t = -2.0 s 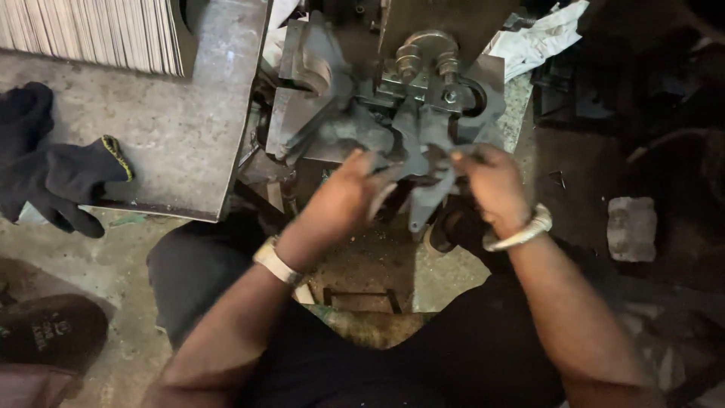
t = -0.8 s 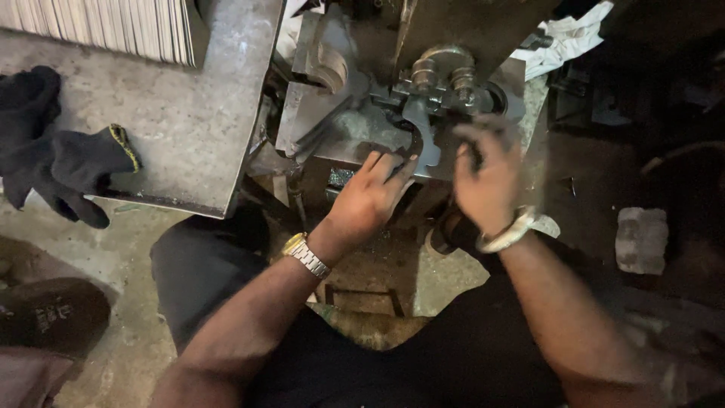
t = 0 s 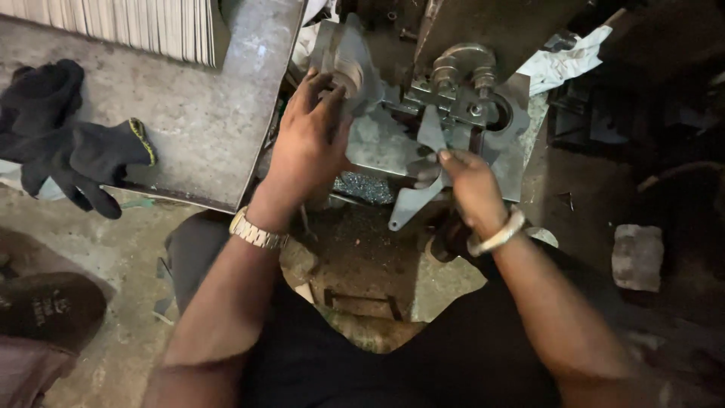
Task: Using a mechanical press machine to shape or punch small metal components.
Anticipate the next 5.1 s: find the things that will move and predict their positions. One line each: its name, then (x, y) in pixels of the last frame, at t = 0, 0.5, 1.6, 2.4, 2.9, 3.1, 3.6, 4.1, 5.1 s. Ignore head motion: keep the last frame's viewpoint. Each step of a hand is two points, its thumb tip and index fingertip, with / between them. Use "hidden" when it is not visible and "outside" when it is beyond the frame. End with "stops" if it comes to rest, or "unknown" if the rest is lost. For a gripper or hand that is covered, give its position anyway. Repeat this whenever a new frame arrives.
curved flat metal plate: (437, 170) (430, 158) (517, 135) (521, 118) (521, 118) (521, 118) (521, 118) (521, 118) hidden
curved flat metal plate: (365, 86) (365, 86) (439, 153) (424, 179) (443, 180) (437, 165) (435, 161) (467, 179) (521, 117)
curved flat metal plate: hidden hidden (370, 83) (370, 83) (370, 83) (370, 83) (370, 83) (437, 164) (445, 149)
left hand: (349, 118)/(341, 83) (334, 110)/(345, 91) (423, 190)/(429, 163) (421, 196)/(419, 160) (349, 122)/(346, 89) (342, 121)/(347, 92) (342, 119)/(347, 91) (403, 191)/(418, 173) (419, 187)/(433, 155)
right hand: (441, 151)/(430, 159) (438, 132)/(427, 142) (527, 115)/(530, 113) (444, 203)/(437, 186) (447, 158)/(437, 169) (440, 131)/(432, 144) (436, 128)/(428, 144) (477, 162)/(473, 164) (534, 96)/(548, 90)

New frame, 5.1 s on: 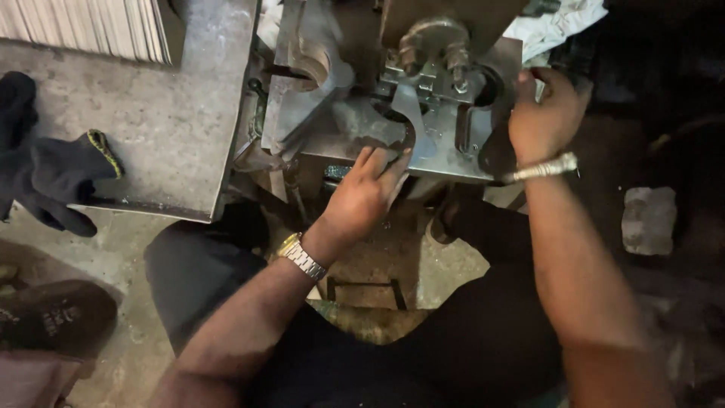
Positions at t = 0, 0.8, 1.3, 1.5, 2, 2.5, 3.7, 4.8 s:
curved flat metal plate: (420, 142) (395, 180) (416, 153) (414, 151) (435, 164) (517, 122) (498, 101) hidden
curved flat metal plate: (335, 77) (335, 77) (335, 77) (335, 77) (375, 138) (430, 139) (420, 163) (496, 146)
curved flat metal plate: hidden hidden hidden hidden (335, 80) (335, 80) (335, 80) (419, 149)
left hand: (396, 185)/(408, 150) (384, 203)/(376, 158) (312, 119)/(312, 90) (314, 114)/(311, 86) (347, 171)/(353, 154) (410, 181)/(418, 152) (317, 126)/(303, 89) (400, 181)/(406, 153)
right hand: (517, 74)/(532, 65) (420, 198)/(415, 179) (419, 120)/(408, 133) (417, 121)/(405, 134) (439, 150)/(434, 152) (527, 99)/(530, 97) (426, 134)/(420, 145) (500, 136)/(505, 139)

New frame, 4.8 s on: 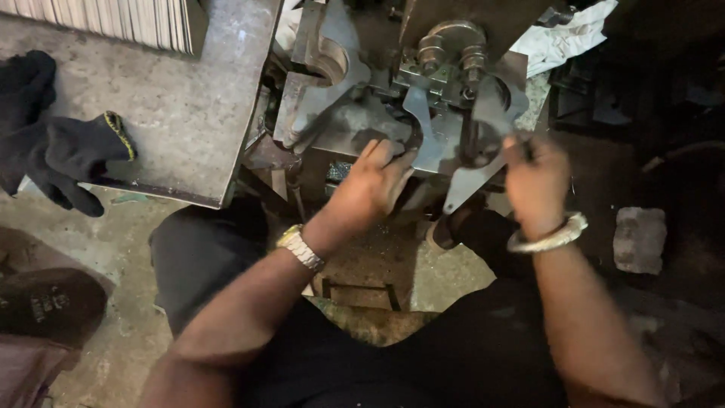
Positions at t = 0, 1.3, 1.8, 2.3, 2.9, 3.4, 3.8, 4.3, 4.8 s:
curved flat metal plate: (502, 151) (510, 101) (510, 101) (510, 101) hidden hidden hidden hidden hidden
curved flat metal plate: (428, 147) (419, 161) (422, 151) (425, 146) (522, 122) (516, 110) (511, 98) stops
curved flat metal plate: (352, 73) (352, 73) (352, 73) (387, 113) (429, 139) (429, 138) (414, 167) (423, 149) (421, 150)
curved flat metal plate: hidden hidden hidden hidden (352, 74) (352, 74) (352, 74) (352, 74) (389, 123)
left hand: (408, 178)/(416, 151) (357, 149)/(351, 106) (325, 113)/(325, 79) (352, 142)/(362, 111) (402, 183)/(416, 149) (402, 184)/(414, 149) (406, 192)/(411, 154) (322, 112)/(326, 80) (357, 157)/(360, 130)
right hand: (506, 141)/(510, 144) (429, 175)/(431, 166) (429, 123)/(422, 138) (432, 127)/(426, 134) (531, 101)/(532, 101) (491, 115)/(496, 99) (430, 181)/(420, 160) (430, 119)/(422, 136) (428, 122)/(417, 125)

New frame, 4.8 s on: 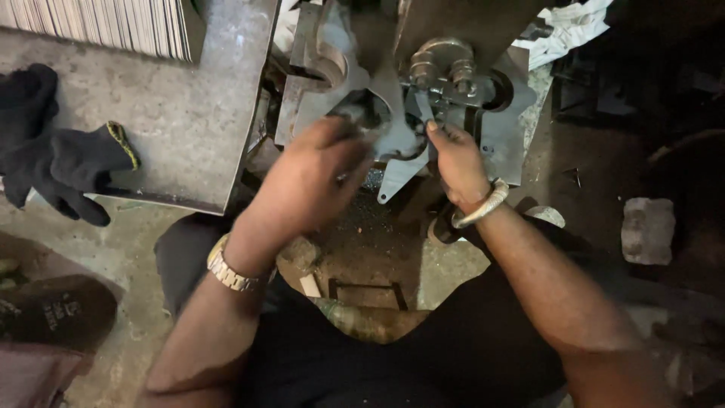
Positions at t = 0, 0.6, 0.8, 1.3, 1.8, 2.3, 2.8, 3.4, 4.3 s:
curved flat metal plate: (426, 152) (530, 132) (525, 109) (521, 93) (521, 93) (521, 93) (521, 93) hidden hidden
curved flat metal plate: (394, 127) (431, 143) (432, 139) (435, 143) (427, 165) (424, 148) (429, 147) (527, 117) (517, 110)
curved flat metal plate: hidden (356, 74) (356, 74) (356, 74) (356, 74) (356, 74) (404, 127) (435, 141) (410, 177)
left hand: (363, 162)/(365, 135) (413, 177)/(415, 150) (413, 178)/(416, 150) (414, 179)/(419, 151) (337, 129)/(334, 77) (321, 114)/(324, 77) (371, 170)/(377, 138) (411, 183)/(418, 149) (406, 199)/(402, 149)
right hand: (432, 124)/(422, 126) (543, 115)/(549, 113) (534, 88)/(540, 83) (468, 157)/(458, 129) (435, 175)/(435, 172) (432, 119)/(423, 133) (435, 132)/(428, 137) (535, 98)/(536, 94) (426, 194)/(419, 181)

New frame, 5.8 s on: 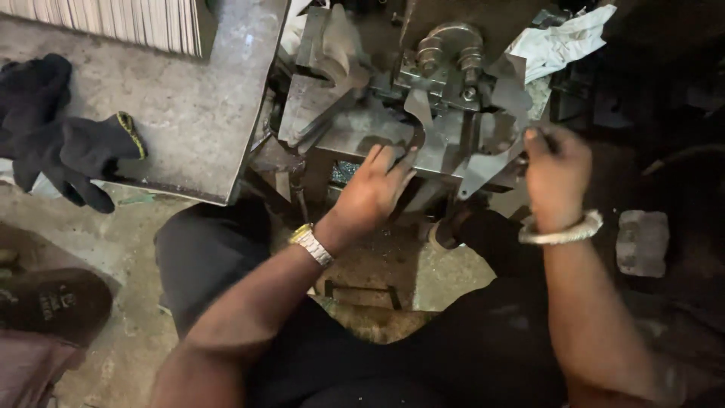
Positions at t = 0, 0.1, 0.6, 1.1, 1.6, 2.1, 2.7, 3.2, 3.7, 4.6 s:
curved flat metal plate: (518, 138) (526, 129) (511, 95) (511, 95) (511, 95) (511, 95) hidden hidden hidden hidden
curved flat metal plate: (428, 145) (430, 139) (426, 136) (407, 167) (421, 147) (417, 141) (527, 121) (513, 91) stops
curved flat metal plate: (353, 78) (353, 78) (353, 78) (353, 78) (353, 78) (353, 78) (428, 135) (426, 126) (406, 156) (422, 139)
left hand: (410, 179)/(414, 152) (408, 184)/(418, 157) (403, 174)/(412, 141) (396, 183)/(397, 149) (326, 117)/(326, 78) (317, 98)/(326, 68) (411, 173)/(415, 146) (403, 171)/(410, 138) (410, 172)/(415, 139) (322, 102)/(326, 71)
right hand: (530, 133)/(531, 128) (536, 120)/(538, 115) (534, 90)/(547, 75) (423, 178)/(418, 160) (426, 116)/(416, 127) (424, 117)/(413, 123) (540, 104)/(538, 108) (519, 77)/(528, 70) (426, 176)/(419, 149) (429, 118)/(418, 130)

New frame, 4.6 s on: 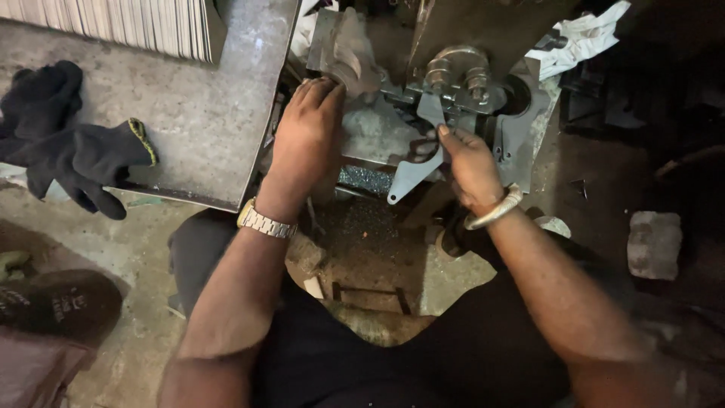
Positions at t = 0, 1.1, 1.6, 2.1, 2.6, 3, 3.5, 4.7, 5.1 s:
curved flat metal plate: (437, 154) (541, 107) (541, 107) (541, 107) (541, 107) (541, 107) hidden hidden hidden
curved flat metal plate: (366, 79) (447, 144) (437, 151) (442, 167) (440, 153) (453, 165) (544, 149) (541, 122) (540, 108)
curved flat metal plate: hidden (369, 83) (369, 83) (369, 83) (369, 83) (405, 130) (451, 161) (449, 150) (448, 147)
left hand: (334, 114)/(340, 83) (427, 187)/(434, 156) (423, 190)/(430, 168) (344, 114)/(336, 84) (340, 112)/(348, 85) (382, 171)/(390, 146) (415, 213)/(438, 176) (414, 196)/(439, 158) (419, 192)/(439, 158)
right hand: (444, 129)/(431, 141) (541, 90)/(551, 84) (435, 186)/(427, 151) (449, 146)/(436, 155) (444, 127)/(430, 139) (458, 150)/(453, 151) (556, 135)/(548, 141) (554, 99)/(558, 94) (560, 103)/(570, 93)

